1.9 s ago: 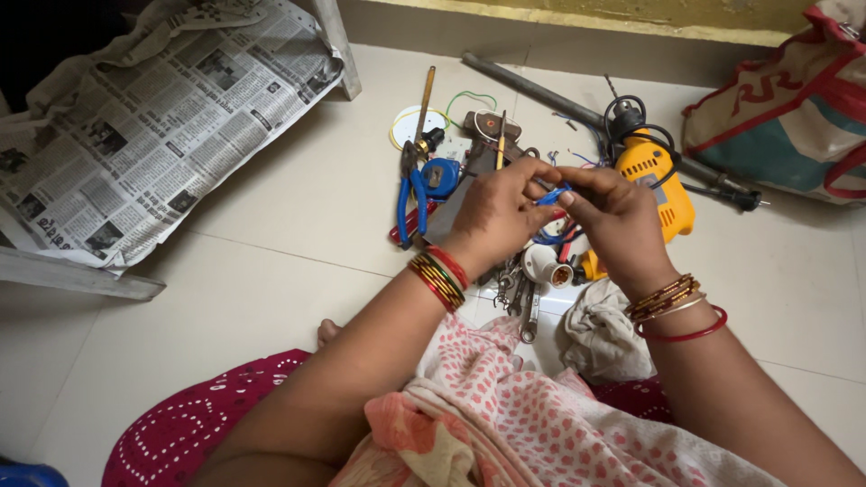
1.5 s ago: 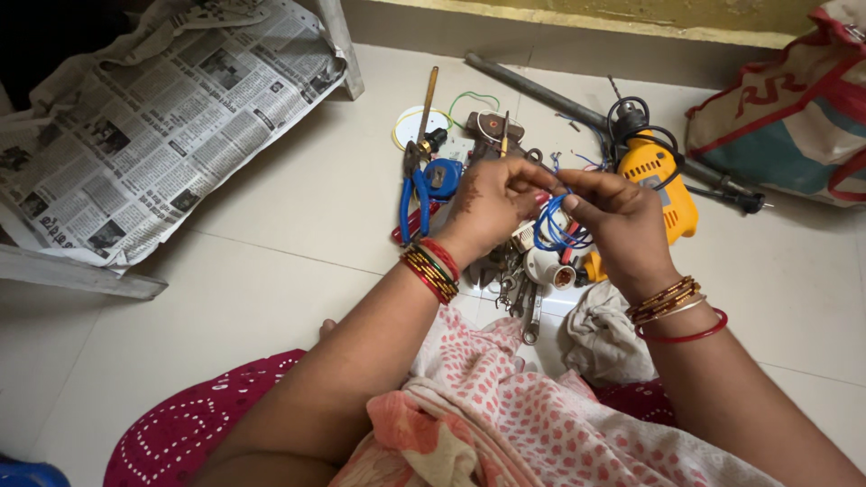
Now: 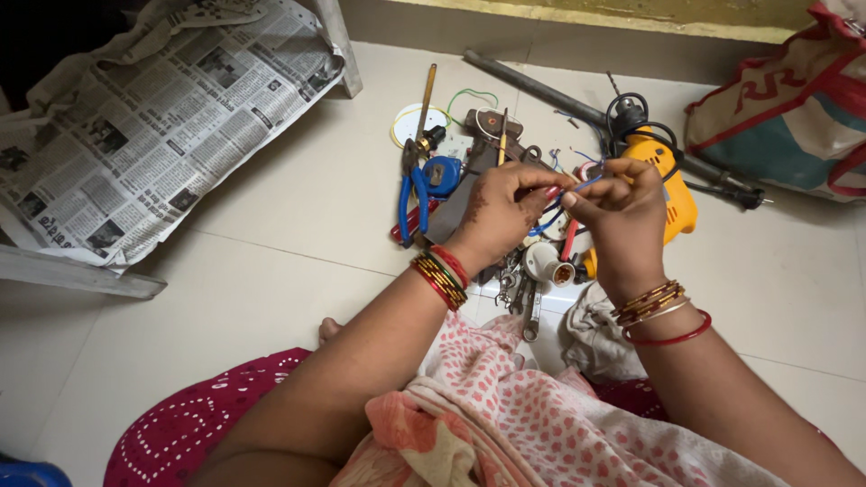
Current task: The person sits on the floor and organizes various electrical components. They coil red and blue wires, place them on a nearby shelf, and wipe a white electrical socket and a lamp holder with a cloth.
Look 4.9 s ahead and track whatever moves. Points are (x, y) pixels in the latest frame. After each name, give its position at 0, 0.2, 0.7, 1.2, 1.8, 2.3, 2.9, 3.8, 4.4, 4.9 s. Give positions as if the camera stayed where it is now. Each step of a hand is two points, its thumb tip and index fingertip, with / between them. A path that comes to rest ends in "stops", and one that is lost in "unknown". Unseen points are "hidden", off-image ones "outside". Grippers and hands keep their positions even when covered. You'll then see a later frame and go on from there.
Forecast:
blue wire coil: (549, 214) (547, 213) (550, 211) (549, 216) (545, 211) (546, 215) (535, 221) (561, 201) (552, 209) (548, 224)
left hand: (555, 190)/(565, 181) (556, 192)/(562, 183) (555, 194)/(556, 181) (555, 195)/(550, 175) (557, 203)/(552, 190) (551, 195)/(546, 191) (542, 182)/(540, 181) (556, 211)/(556, 198) (543, 200)/(543, 185) (557, 215)/(544, 219)
right hand: (570, 198)/(603, 168) (579, 195)/(595, 174) (567, 202)/(575, 168) (564, 204)/(562, 193) (572, 188)/(568, 189) (560, 199)/(565, 191) (569, 203)/(581, 178) (580, 191)/(570, 192) (569, 188)/(562, 193) (562, 203)/(558, 198)

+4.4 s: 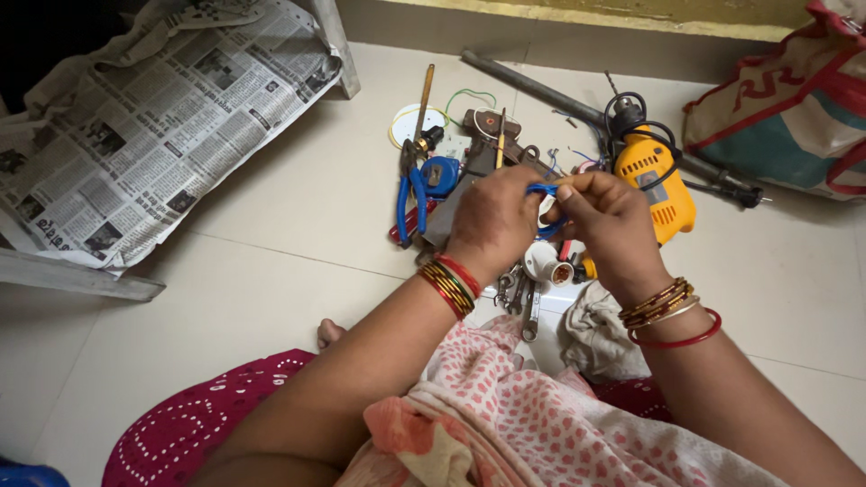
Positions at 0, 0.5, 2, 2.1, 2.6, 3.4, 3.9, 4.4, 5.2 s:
blue wire coil: (547, 208) (543, 223) (534, 182) (538, 180) (537, 167) outside outside outside hidden
left hand: (539, 200)/(538, 184) (552, 214)/(540, 218) (524, 171)/(528, 176) (528, 169)/(531, 173) (536, 162)/(529, 159) outside outside outside (489, 210)/(477, 169)
right hand: (564, 187)/(558, 192) (558, 202)/(553, 197) (570, 188)/(575, 182) (569, 191)/(577, 180) (571, 189)/(577, 174) outside outside outside (600, 206)/(594, 191)

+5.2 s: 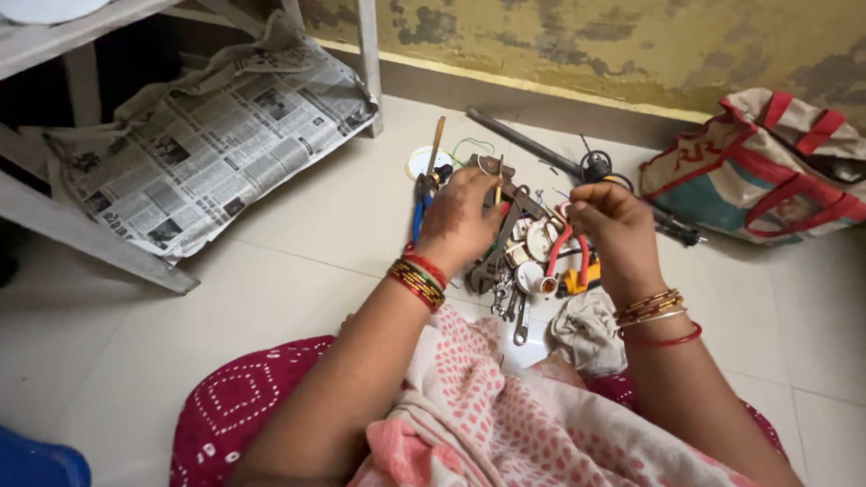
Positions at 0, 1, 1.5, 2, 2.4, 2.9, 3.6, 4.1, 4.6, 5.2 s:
white lamp holder: (536, 280) (550, 233) (567, 207) (568, 185) stops
green-handled screwdriver: (498, 192) (498, 192) (498, 192) (498, 192) (498, 192) (498, 192) (516, 194) (527, 178) (558, 167) (558, 167)
left hand: (504, 203)/(497, 174) (490, 213)/(491, 203) (461, 219)/(446, 197) (456, 220)/(441, 213) (464, 214)/(454, 200) (484, 243)/(475, 228) (487, 241)/(478, 224) (496, 240)/(486, 223) (502, 244)/(498, 225) (492, 243)/(492, 233)
right hand: (580, 206)/(576, 196) (555, 239)/(559, 235) (563, 228)/(582, 214) (539, 236)/(542, 229) (522, 251)/(523, 238) (496, 267)/(495, 229) (513, 244)/(521, 226) (511, 249)/(510, 222) (564, 231)/(564, 218) (530, 264)/(524, 241)

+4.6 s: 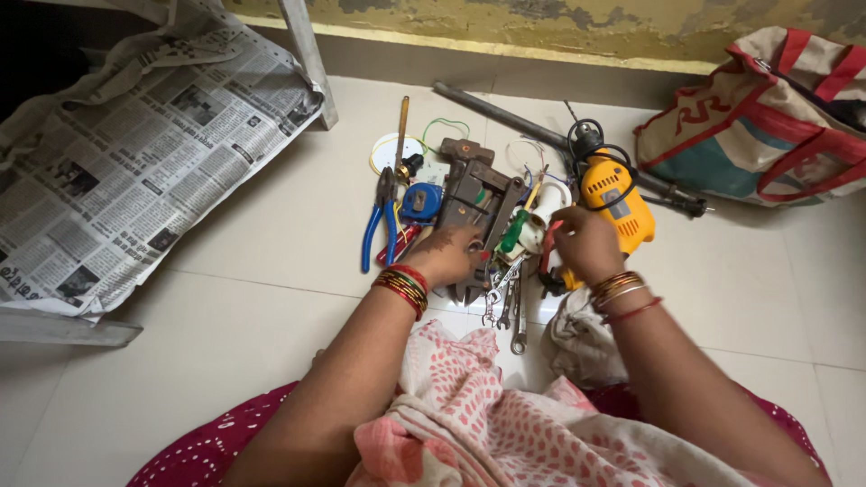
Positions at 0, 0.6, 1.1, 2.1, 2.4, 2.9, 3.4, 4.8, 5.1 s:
red tape roll: (478, 249) (475, 251) (475, 253) (474, 221) (478, 233) (486, 239) (479, 241) (462, 249) (463, 249)
cream slotted fan regulator: hidden hidden hidden hidden hidden (514, 249) (503, 227) (463, 214) (471, 213)
white electrical socket: hidden hidden hidden hidden hidden hidden hidden (531, 214) (503, 223)
left hand: (483, 258)/(477, 232) (472, 256)/(471, 243) (467, 256)/(466, 246) (476, 240)/(469, 234) (465, 228)/(463, 219) (482, 245)/(473, 239) (490, 227)/(484, 228) (467, 217)/(454, 198) (465, 210)/(465, 196)
right hand: (557, 232)/(556, 215) (520, 274)/(511, 246) (502, 269)/(492, 233) (475, 272)/(471, 243) (509, 246)/(493, 227) (509, 269)/(516, 245) (502, 243)/(514, 210) (519, 228)/(521, 211) (521, 221)/(504, 210)

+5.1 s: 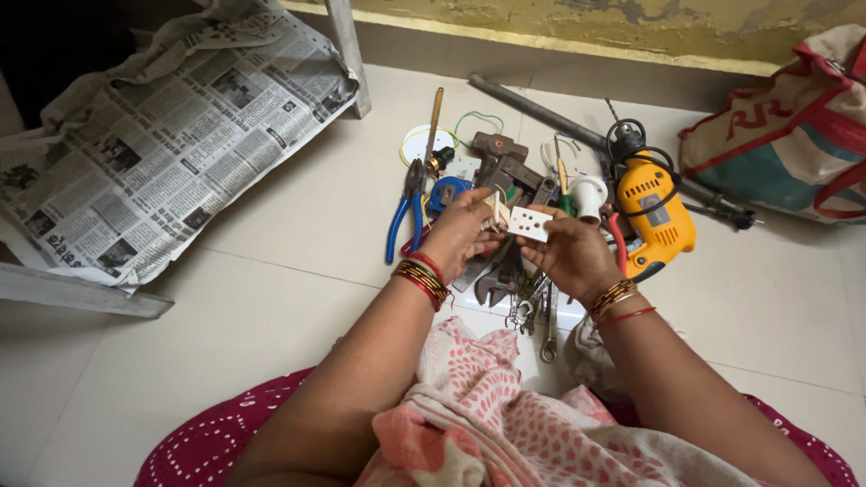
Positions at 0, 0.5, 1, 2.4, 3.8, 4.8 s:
red tape roll: (486, 248) (487, 248) hidden hidden (455, 324) (455, 324)
cream slotted fan regulator: (497, 211) (486, 205) (482, 209) (507, 214) (509, 208) (505, 229)
white electrical socket: (529, 223) (518, 222) (514, 227) (525, 235) (516, 226) (590, 228)
off-white wiping cloth: (598, 356) (598, 356) (598, 356) (540, 232) (552, 296) (552, 247)
left hand: (491, 208)/(492, 194) (495, 215)/(484, 188) (510, 227)/(492, 202) (529, 233)/(525, 209) (519, 218)/(508, 195) (507, 208)/(517, 212)
right hand: (548, 222)/(531, 210) (530, 228)/(529, 214) (528, 230)/(525, 217) (559, 241)/(564, 205) (553, 250)/(549, 247) (567, 230)/(576, 214)

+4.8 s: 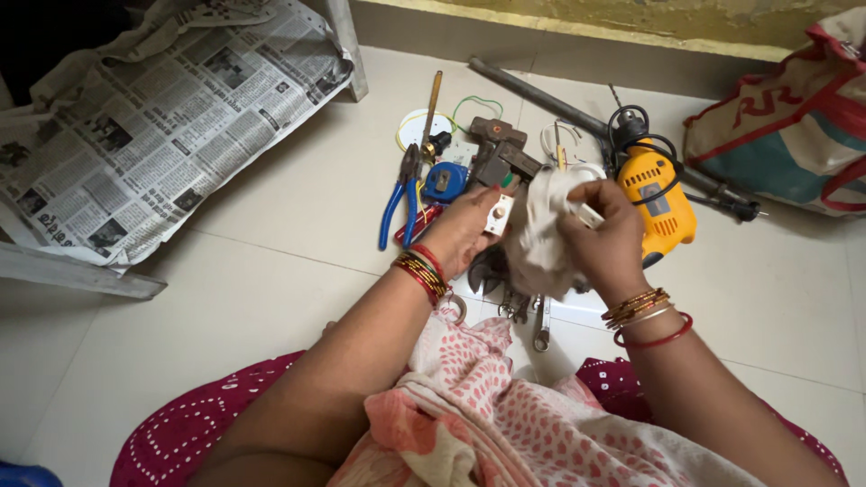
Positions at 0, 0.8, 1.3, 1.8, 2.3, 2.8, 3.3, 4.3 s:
cream slotted fan regulator: (499, 214) (498, 204) (496, 189) (499, 179) (498, 166) (563, 155) (688, 118) hidden
white electrical socket: (585, 214) (574, 220) (567, 223) (564, 218) (541, 256) (628, 200) (764, 161) hidden
off-white wiping cloth: (547, 233) (528, 252) (519, 265) stops
left hand: (502, 192)/(512, 197) (497, 191)/(508, 187) (494, 176)/(503, 180) (504, 180)/(508, 172) (489, 163)/(501, 162) (571, 176)/(560, 151) (690, 158)/(672, 84) unknown
right hand: (561, 215)/(571, 199) (551, 262)/(545, 218) (560, 222)/(563, 196) (558, 216)/(555, 195) (539, 263)/(529, 243) (630, 198)/(639, 182) (771, 180)/(797, 107) unknown

